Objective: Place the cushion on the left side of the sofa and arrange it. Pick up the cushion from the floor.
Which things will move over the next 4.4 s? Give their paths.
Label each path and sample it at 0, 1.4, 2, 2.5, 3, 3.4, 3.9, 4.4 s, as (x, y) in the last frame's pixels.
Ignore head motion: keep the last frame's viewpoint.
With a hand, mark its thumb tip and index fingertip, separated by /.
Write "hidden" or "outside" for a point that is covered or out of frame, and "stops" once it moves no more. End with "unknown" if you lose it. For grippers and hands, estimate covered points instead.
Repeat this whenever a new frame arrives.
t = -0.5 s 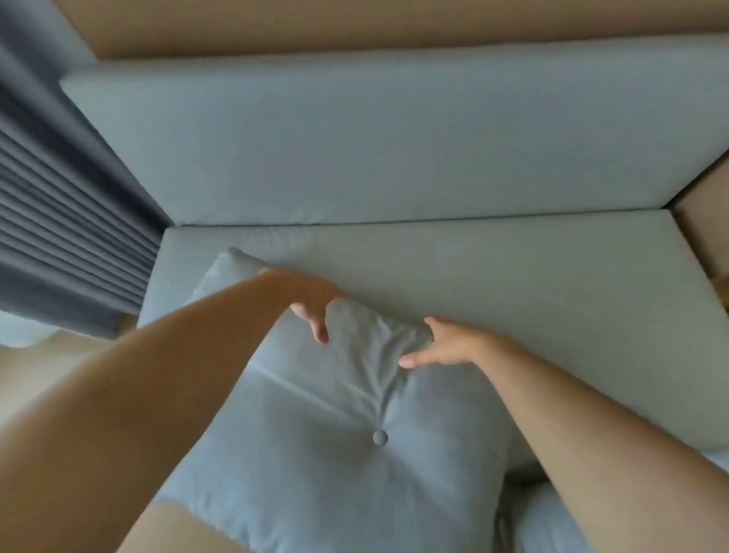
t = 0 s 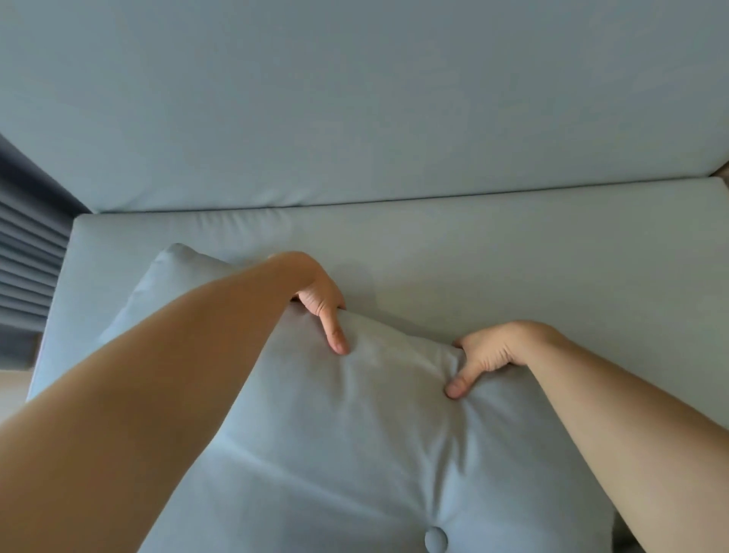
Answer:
gray button-tufted cushion: (382, 468) (276, 206) (227, 201) stops
gray button-tufted cushion: (593, 539) (593, 539) (593, 539) (593, 539) (564, 499) (506, 473) (488, 497) (546, 547)
left hand: (334, 361)/(335, 351) (146, 72)/outside (271, 84)/outside outside outside outside outside outside
right hand: (453, 407)/(441, 385) (279, 65)/outside (403, 120)/outside outside outside outside outside outside

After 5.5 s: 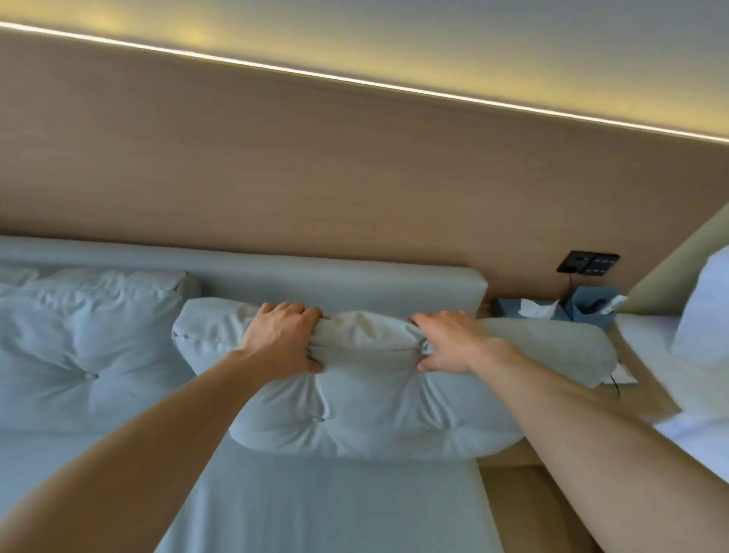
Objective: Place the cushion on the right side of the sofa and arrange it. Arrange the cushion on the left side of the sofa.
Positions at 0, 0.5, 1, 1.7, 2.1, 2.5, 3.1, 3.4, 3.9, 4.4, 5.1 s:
gray button-tufted cushion: (68, 351) (68, 351) (68, 351) (68, 351) (68, 351) (68, 351) (68, 351) (68, 351) (132, 359) (165, 359) (157, 357)
gray button-tufted cushion: (382, 382) (370, 353) (364, 355) (363, 358) (354, 356) (352, 355) (332, 338) stops
left hand: (326, 368)/(320, 319) (333, 339)/(327, 281) (349, 340)/(337, 275) (405, 346)/(401, 287) (391, 344)/(388, 286) (393, 346)/(390, 286) (119, 282)/(91, 262) outside outside outside (9, 351)/(2, 270)
right hand: (414, 368)/(415, 330) (391, 336)/(387, 290) (393, 338)/(391, 282) (507, 313)/(492, 330) (492, 307)/(477, 323) (497, 307)/(493, 323) (184, 304)/(209, 266) outside/(23, 259) (4, 340)/(28, 272) (57, 325)/(60, 272) (90, 350)/(82, 274)

